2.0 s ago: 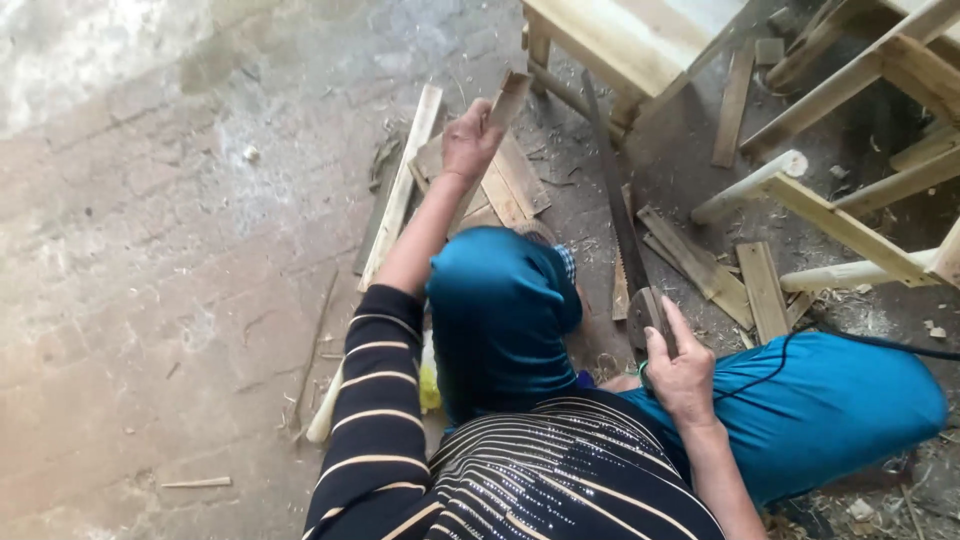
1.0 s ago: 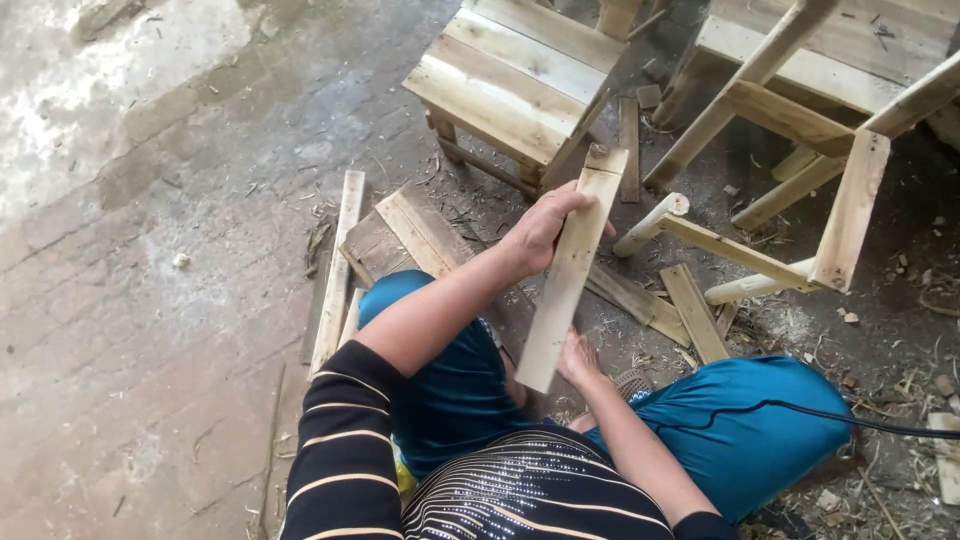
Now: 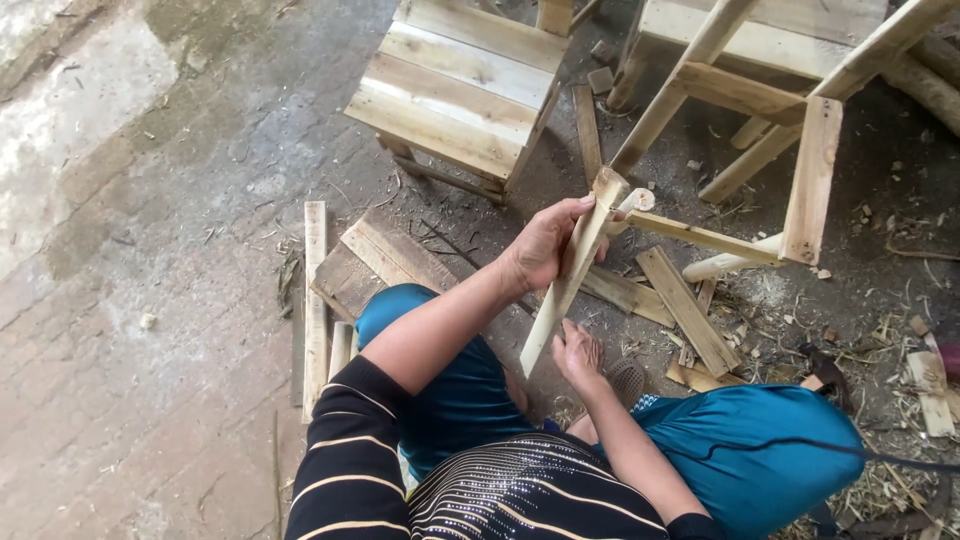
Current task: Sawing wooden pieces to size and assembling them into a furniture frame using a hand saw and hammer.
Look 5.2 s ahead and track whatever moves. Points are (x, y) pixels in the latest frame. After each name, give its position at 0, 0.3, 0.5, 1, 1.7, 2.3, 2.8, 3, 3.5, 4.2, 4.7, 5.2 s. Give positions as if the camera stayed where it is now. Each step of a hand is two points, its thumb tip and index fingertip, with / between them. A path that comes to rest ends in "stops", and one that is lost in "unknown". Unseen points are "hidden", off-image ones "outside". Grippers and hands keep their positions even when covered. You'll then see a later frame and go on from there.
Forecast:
flat pale wooden slat: (574, 270) (563, 266) (554, 275) (525, 256) (486, 226) (530, 258) (586, 238) (609, 236) (656, 197) (624, 211) (600, 242) (672, 188)
hand saw with wooden handle: (498, 285) (504, 292) (504, 289) (509, 288) (515, 287) (511, 287) (519, 305) stops
left hand: (594, 183)/(609, 222) (578, 193)/(613, 200) (567, 197)/(611, 203) (537, 193)/(551, 195) (440, 157)/(445, 162) (495, 171)/(500, 177) (570, 154)/(573, 168) (598, 149)/(601, 154) (633, 214)/(627, 200) (596, 203)/(609, 197) (593, 226)/(607, 230) (624, 237)/(619, 192)
right hand: (559, 338)/(565, 326) (553, 339)/(559, 324) (554, 337)/(563, 319) (559, 336)/(565, 321) (566, 333)/(573, 316) (576, 321)/(583, 306) (623, 279)/(601, 276) (616, 290)/(611, 276) (651, 237)/(647, 232) (663, 244)/(654, 207) (641, 278)/(640, 233) (653, 209)/(684, 180)

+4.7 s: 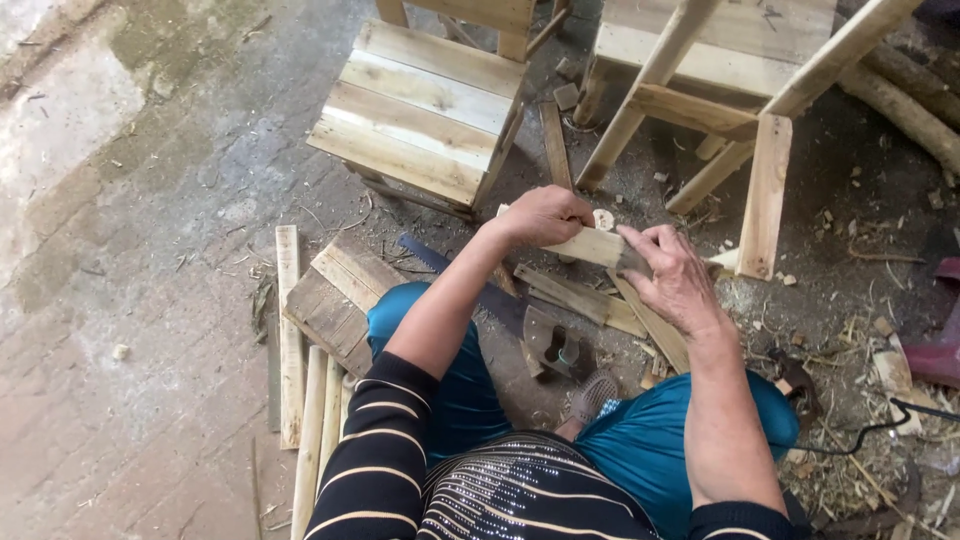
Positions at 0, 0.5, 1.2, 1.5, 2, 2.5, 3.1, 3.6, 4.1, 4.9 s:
flat pale wooden slat: (582, 243) (650, 185) (635, 158) stops
left hand: (574, 228)/(588, 231) (606, 234)/(599, 190) (608, 232)/(601, 208) (608, 230)/(605, 208) (602, 231)/(603, 210) (598, 229)/(601, 207) (598, 228)/(602, 208) (593, 224)/(596, 210) (591, 219)/(590, 206) (582, 210)/(585, 208)
right hand: (624, 276)/(620, 232) (632, 207)/(661, 177) (605, 188)/(644, 163) (604, 191)/(645, 164) (602, 194)/(644, 167) (601, 194)/(644, 164) (606, 198)/(644, 168) (611, 208)/(643, 179) (616, 232)/(632, 199) (638, 240)/(649, 216)

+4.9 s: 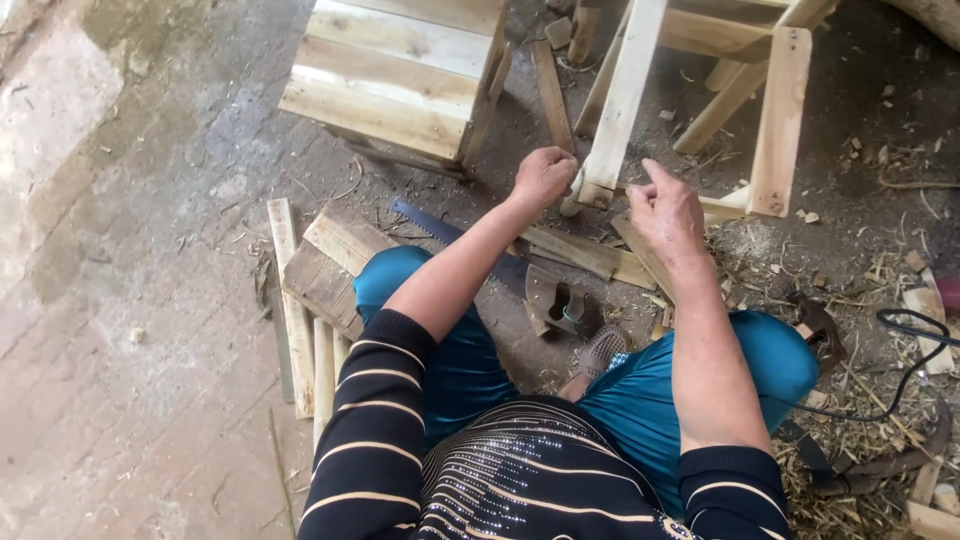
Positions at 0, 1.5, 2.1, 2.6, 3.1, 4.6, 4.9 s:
flat pale wooden slat: (622, 99) (616, 94) (621, 93) (626, 101) (559, 146) (334, 267) (357, 252)
hand saw with wooden handle: (507, 272) (507, 272) (507, 272) (507, 272) (507, 272) (514, 237) (506, 233)
left hand: (571, 165)/(575, 163) (576, 169)/(578, 169) (579, 166)/(578, 166) (582, 162)/(585, 167) (599, 170)/(596, 117) (378, 228)/(339, 204) (404, 226)/(366, 199)
right hand: (630, 194)/(642, 166) (612, 196)/(624, 168) (605, 196)/(602, 192) (607, 195)/(608, 191) (632, 216)/(626, 199) (551, 278)/(565, 260) (558, 286)/(575, 250)

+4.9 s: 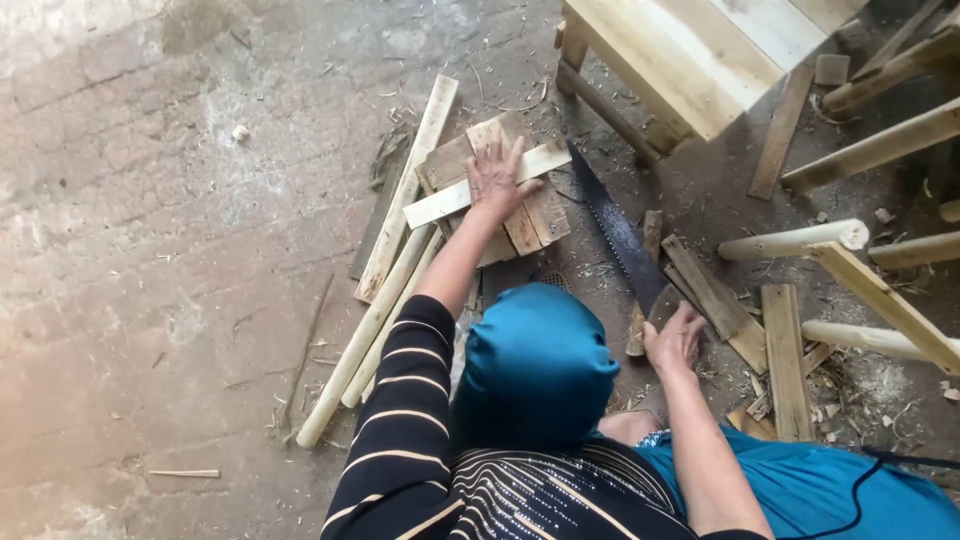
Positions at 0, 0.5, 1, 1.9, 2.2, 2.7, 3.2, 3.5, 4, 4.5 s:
flat pale wooden slat: (487, 185) (486, 186) (481, 192) (470, 184) (471, 185) (472, 185) (468, 184) (468, 185) (471, 186) (460, 196)
hand saw with wooden handle: (627, 249) (616, 258) (607, 271) (567, 202) (556, 201) (557, 215) stops
left hand: (543, 185)/(525, 138) (515, 155)/(501, 129) (503, 144)/(482, 126) (507, 138)/(496, 135) (498, 142)/(499, 149) (497, 141)/(499, 151) (498, 141)/(497, 142) (497, 139)/(499, 149) (500, 138)/(497, 140) (496, 175)/(491, 159)
right hand: (645, 325)/(682, 303) (636, 316)/(672, 298) (626, 336)/(657, 329) (590, 278)/(595, 262) (589, 287)/(587, 256) (582, 310)/(588, 265) (596, 295)/(587, 253) (594, 294)/(583, 256) (599, 310)/(609, 260) (601, 307)/(606, 287)

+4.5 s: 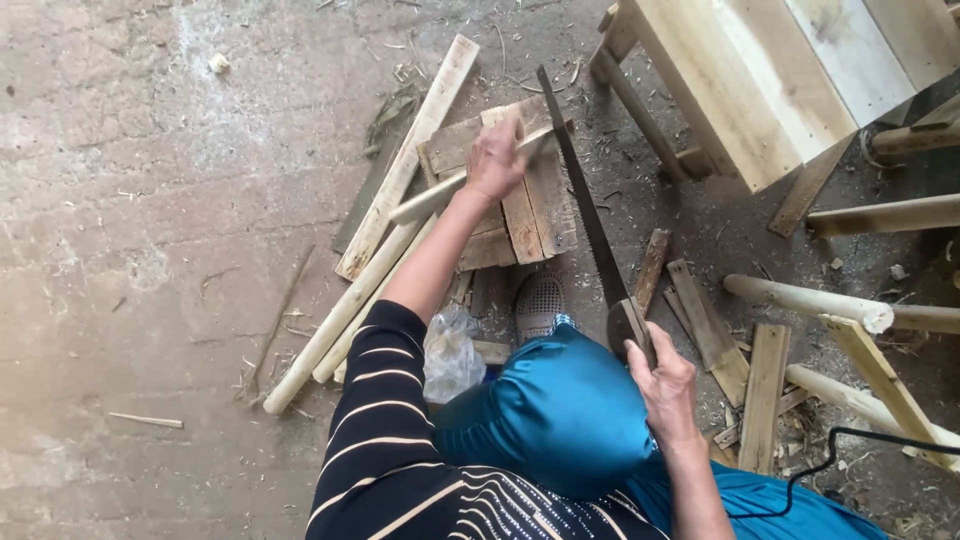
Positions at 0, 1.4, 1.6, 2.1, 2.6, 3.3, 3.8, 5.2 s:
flat pale wooden slat: (478, 174) (493, 165) (491, 159) (481, 165) (495, 187) (502, 186) (524, 202) (511, 166)
hand saw with wooden handle: (591, 225) (571, 126) (582, 184) (587, 209) (602, 250) (618, 292) (620, 321) (599, 244)
left hand: (523, 155)/(522, 137) (531, 120)/(529, 129) (529, 117)/(529, 119) (514, 115)/(516, 132) (537, 148)/(524, 158) (481, 176)/(484, 163) (472, 192)/(464, 196) (568, 148)/(565, 151)
right hand: (624, 347)/(633, 325) (595, 239)/(594, 190) (598, 313)/(604, 270) (627, 334)/(626, 284) (627, 364)/(641, 323) (637, 374)/(640, 332) (636, 417)/(647, 368) (621, 354)/(623, 308)

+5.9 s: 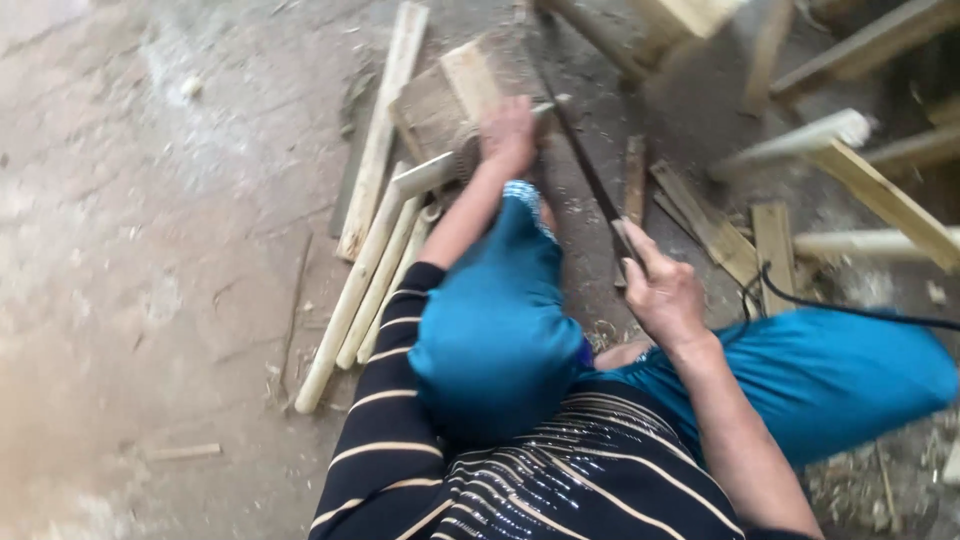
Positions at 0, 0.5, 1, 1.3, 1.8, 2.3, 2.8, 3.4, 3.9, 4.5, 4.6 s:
flat pale wooden slat: (480, 147) (484, 132) (508, 100) (502, 167) (460, 167) (602, 96) (716, 180) (721, 192) (697, 190) (658, 128) (644, 127)
hand saw with wooden handle: (590, 174) (580, 164) (583, 192) (571, 222) (590, 164) (585, 189) (585, 198) stops
tool with dark grey handle: hidden hidden hidden hidden hidden hidden hidden hidden hidden (870, 493) (894, 462)
left hand: (518, 129)/(522, 111) (521, 116)/(524, 105) (524, 116)/(515, 99) (519, 186)/(522, 170) (441, 114)/(489, 122) (598, 8)/outside (713, 144)/(713, 136) (720, 171)/(711, 173) (685, 186)/(698, 160) (655, 114)/(667, 92) (648, 118)/(654, 92)
right hand: (632, 269)/(627, 222) (633, 278)/(633, 237) (653, 292)/(656, 255) (670, 320)/(668, 290) (640, 256)/(641, 232) (629, 299)/(636, 278) (752, 460)/(755, 461) (769, 441)/(755, 441) (770, 414)/(760, 420) (940, 485)/(943, 452) outside

